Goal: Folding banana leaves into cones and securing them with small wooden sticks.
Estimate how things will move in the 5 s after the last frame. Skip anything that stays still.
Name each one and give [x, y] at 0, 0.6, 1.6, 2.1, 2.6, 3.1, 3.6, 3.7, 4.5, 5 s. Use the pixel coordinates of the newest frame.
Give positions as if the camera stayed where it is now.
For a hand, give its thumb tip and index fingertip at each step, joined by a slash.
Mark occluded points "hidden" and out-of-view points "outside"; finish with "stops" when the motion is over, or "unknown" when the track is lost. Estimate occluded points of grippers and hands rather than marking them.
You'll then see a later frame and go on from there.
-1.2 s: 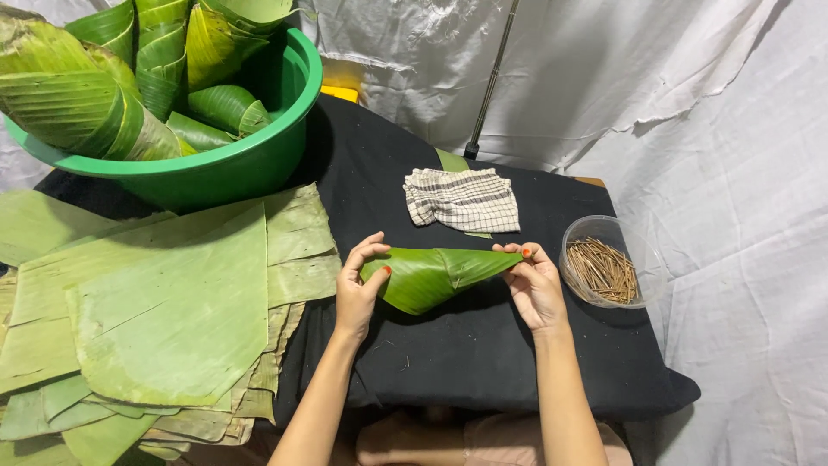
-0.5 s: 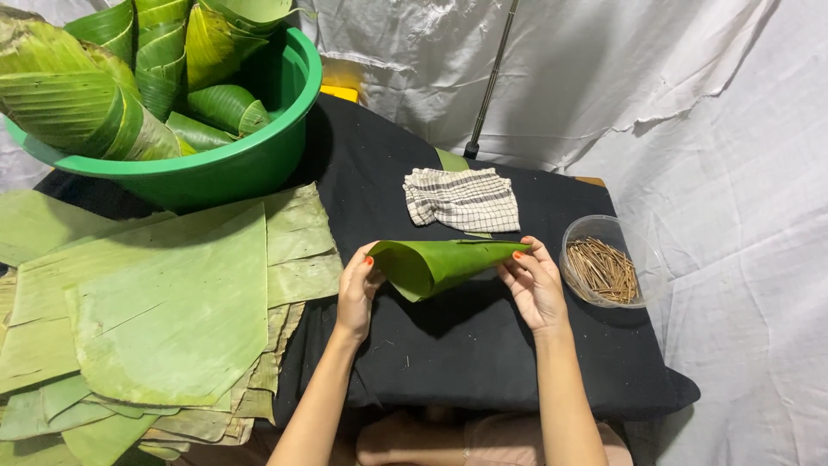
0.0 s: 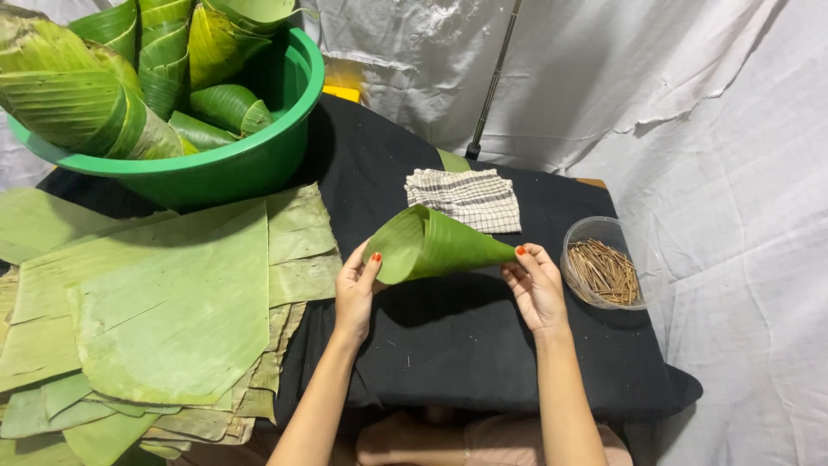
green banana leaf cone: [436, 247] [433, 249] [411, 258] [421, 260] [428, 262] [431, 263] [423, 257] [422, 257] stops
left hand: [375, 257]/[375, 239] [372, 254]/[377, 229] [395, 265]/[386, 255] [401, 269]/[379, 231] [386, 258]/[367, 227] [392, 264]/[360, 221] [407, 276]/[348, 223] [408, 276]/[343, 223] [403, 274]/[338, 227] [411, 280]/[362, 237]
right hand: [520, 250]/[522, 249] [516, 248]/[519, 256] [488, 261]/[482, 260] [507, 248]/[499, 262] [512, 247]/[510, 270] [510, 248]/[506, 279] [502, 253]/[496, 288] [502, 255]/[497, 289] [471, 278]/[463, 265] [466, 281]/[458, 280]

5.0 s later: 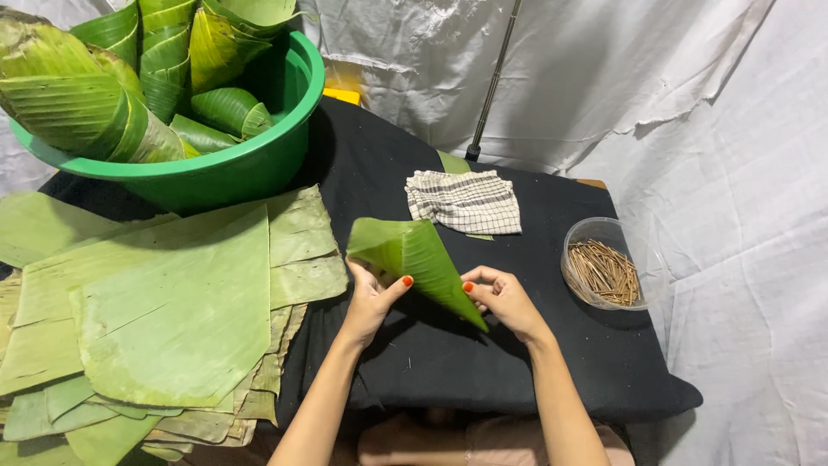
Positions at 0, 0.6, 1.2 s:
green banana leaf cone: [418, 263] [426, 260] [407, 236]
left hand: [411, 283]/[362, 239] [414, 281]/[387, 236] [396, 265]/[381, 229]
right hand: [466, 284]/[458, 282] [456, 292]/[454, 261] [443, 275]/[435, 243]

